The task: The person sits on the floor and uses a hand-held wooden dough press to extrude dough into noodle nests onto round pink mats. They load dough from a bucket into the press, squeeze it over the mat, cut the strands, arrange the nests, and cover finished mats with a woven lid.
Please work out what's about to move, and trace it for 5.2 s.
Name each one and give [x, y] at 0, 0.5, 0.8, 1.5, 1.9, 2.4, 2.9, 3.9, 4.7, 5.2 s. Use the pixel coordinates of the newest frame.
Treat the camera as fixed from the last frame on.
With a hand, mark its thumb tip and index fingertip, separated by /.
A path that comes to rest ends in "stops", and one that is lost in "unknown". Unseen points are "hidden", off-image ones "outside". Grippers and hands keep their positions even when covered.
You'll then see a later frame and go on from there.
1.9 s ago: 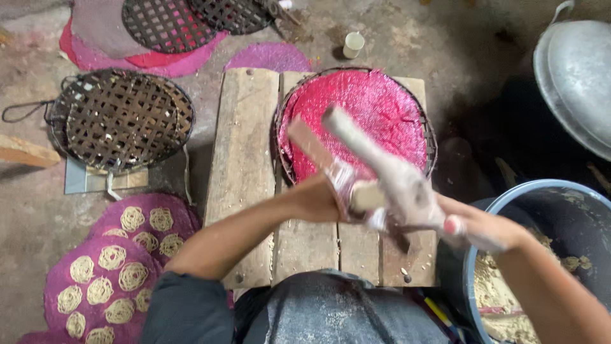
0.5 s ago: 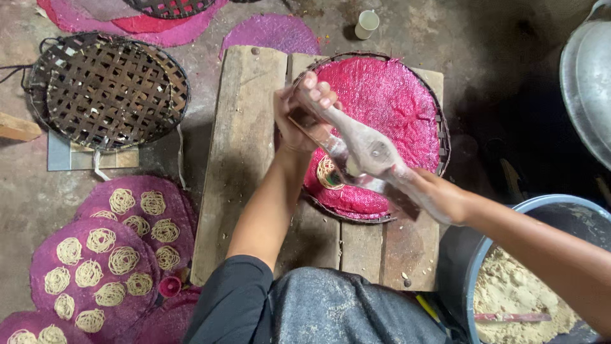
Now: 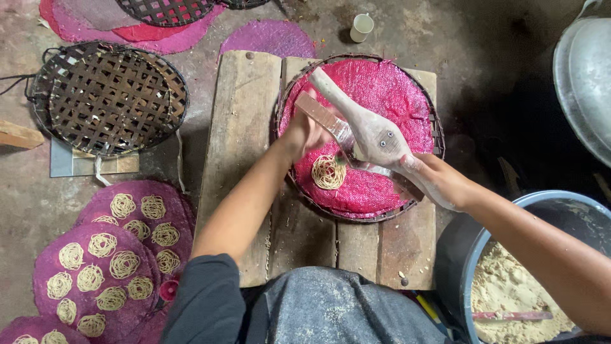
wooden dough press: [372, 141] [371, 134] [375, 131] [346, 107] [336, 100] [350, 86] [385, 81] [456, 170] [389, 180] [392, 177]
left hand: [313, 101]/[340, 117] [312, 131]/[320, 122] [306, 134]/[317, 113] [254, 40]/[280, 44] [249, 35]/[276, 39] [304, 44]/[320, 55] [303, 131]/[314, 123] [321, 126]/[331, 120] [315, 106]/[341, 127] [316, 104]/[341, 125]
right hand: [407, 156]/[391, 172] [401, 153]/[386, 161] [406, 150]/[376, 162] [372, 111]/[374, 143] [366, 106]/[371, 140] [380, 94]/[372, 117] [414, 103]/[387, 120] [474, 213]/[423, 188] [416, 197]/[406, 206] [420, 191]/[414, 198]

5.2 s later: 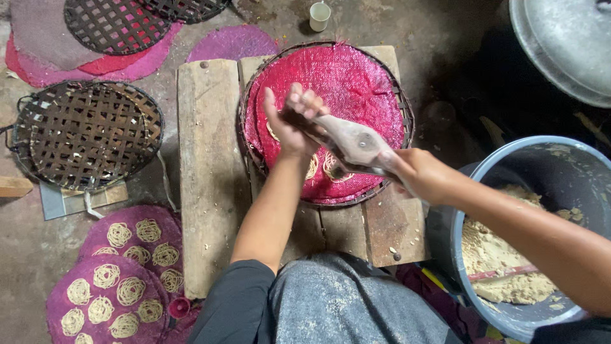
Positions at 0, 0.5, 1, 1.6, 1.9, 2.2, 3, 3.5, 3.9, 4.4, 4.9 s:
wooden dough press: [355, 145] [371, 131] [391, 116] [453, 162] [460, 168] [428, 147] [338, 104] [340, 92] [347, 79] [373, 67] [406, 105]
left hand: [266, 88]/[293, 104] [316, 83]/[350, 103] [322, 164]/[332, 146] [347, 188]/[363, 175] [350, 179]/[356, 172] [349, 163]/[353, 154] [252, 48]/[279, 67] [254, 44]/[279, 58] [283, 43]/[322, 59] [300, 116]/[313, 112] [315, 131]/[322, 124]
right hand: [383, 154]/[384, 164] [400, 141]/[389, 142] [420, 137]/[398, 140] [472, 204]/[430, 184] [477, 208]/[433, 187] [455, 184]/[418, 178] [364, 105]/[365, 114] [363, 92]/[365, 101] [373, 84]/[376, 91] [396, 87]/[383, 94] [432, 137]/[403, 131]

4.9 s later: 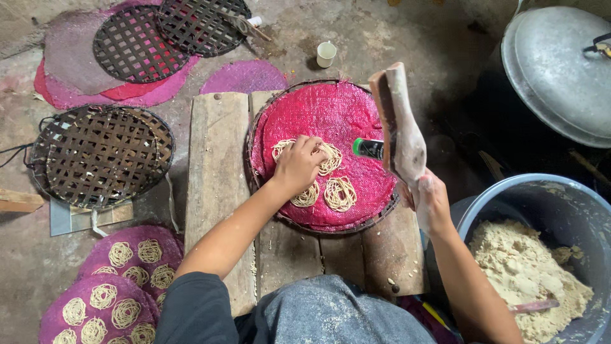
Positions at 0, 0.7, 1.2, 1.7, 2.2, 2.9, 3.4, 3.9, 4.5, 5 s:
wooden dough press: [404, 145] [429, 157] [381, 266] [470, 314] [548, 284] [518, 271] [522, 274] [521, 267] [514, 255] [515, 260]
wooden spatula: [533, 306] [533, 306] [533, 306] [533, 306] [533, 306] [516, 320] [475, 334] outside outside outside
left hand: [317, 164]/[325, 158] [315, 159]/[324, 153] [386, 285]/[407, 260] [443, 302]/[474, 285] [498, 289]/[500, 288] [524, 284]/[534, 261] [524, 288]/[535, 262] [520, 283]/[533, 262] [506, 279]/[516, 255] [509, 281]/[532, 262]
right hand: [428, 177]/[401, 169] [453, 198]/[420, 186] [433, 316]/[453, 267] outside outside [522, 324]/[519, 322] outside/[473, 339] outside outside outside/[606, 329]

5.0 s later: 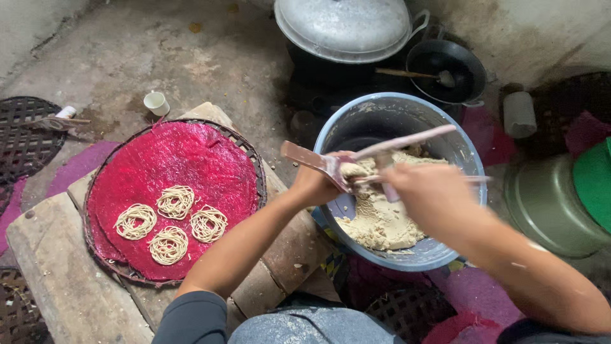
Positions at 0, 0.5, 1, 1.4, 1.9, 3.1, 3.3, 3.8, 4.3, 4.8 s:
wooden dough press: [346, 167] [345, 158] [373, 172] [279, 210] [226, 200] [165, 207] [162, 215] [169, 215] [168, 209] [198, 190]
wooden spatula: [406, 179] [405, 177] hidden hidden hidden hidden [368, 192] stops
left hand: [352, 185]/[356, 160] [343, 169]/[343, 143] [343, 211]/[354, 193] [288, 234]/[284, 208] [224, 230]/[216, 197] [17, 207]/[75, 158] [35, 215]/[61, 175] [57, 221]/[71, 216] [47, 221]/[72, 210] [139, 195]/[167, 196]
right hand: [401, 182]/[389, 176] [416, 181]/[410, 178] [427, 153]/[395, 118] [294, 204]/[293, 195] [270, 234]/[242, 197] [220, 199]/[225, 229] [205, 198]/[228, 238] [211, 204]/[236, 224] [206, 201]/[234, 215] [222, 187]/[235, 198]

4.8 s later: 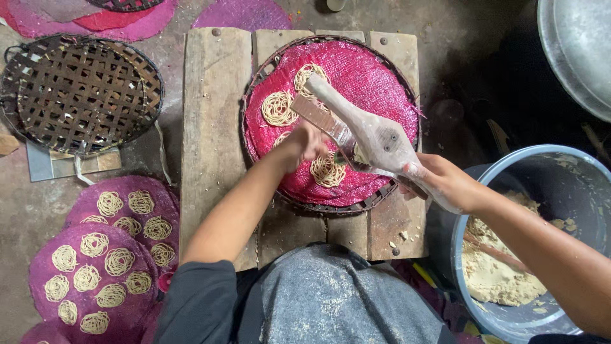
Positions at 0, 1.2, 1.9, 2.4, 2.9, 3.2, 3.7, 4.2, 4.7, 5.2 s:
wooden dough press: [374, 143] [404, 137] [408, 122] [414, 115] [396, 87] [388, 86] [389, 79] [396, 72] [416, 95] [417, 112]
left hand: [319, 107]/[330, 120] [324, 58]/[345, 77] [337, 45]/[367, 56] [355, 127]/[360, 105] [313, 5]/[340, 25] [305, 7]/[330, 30] [310, 2]/[333, 27] [353, 37]/[366, 62] [365, 48]/[375, 43] [356, 32]/[374, 57]
right hand: [408, 162]/[394, 173] [433, 149]/[424, 177] [435, 136]/[433, 165] [440, 136]/[425, 148] [424, 100]/[416, 130] [412, 96]/[405, 118] [416, 90]/[410, 109] [424, 84]/[413, 98] [447, 110]/[427, 132] [442, 124]/[436, 139]

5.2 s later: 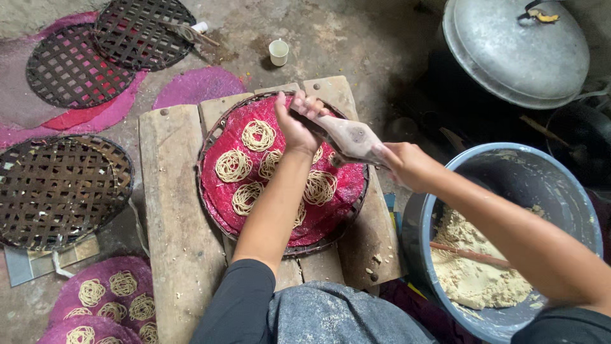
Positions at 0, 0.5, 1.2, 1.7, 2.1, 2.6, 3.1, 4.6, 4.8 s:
wooden dough press: [351, 140] [354, 136] [368, 116] [422, 160] [452, 178] [460, 179] stops
left hand: [277, 86]/[298, 102] [281, 89]/[298, 102] [333, 111]/[343, 114] [322, 167]/[321, 163] [321, 169]/[318, 166] [323, 163]/[319, 161] [327, 158]/[323, 157] [326, 169]/[328, 174] [319, 158]/[325, 160]
right hand: [375, 145]/[379, 158] [379, 138]/[381, 153] [391, 127]/[397, 143] [447, 186]/[424, 194] [468, 215]/[438, 220] [477, 214]/[443, 217] stops

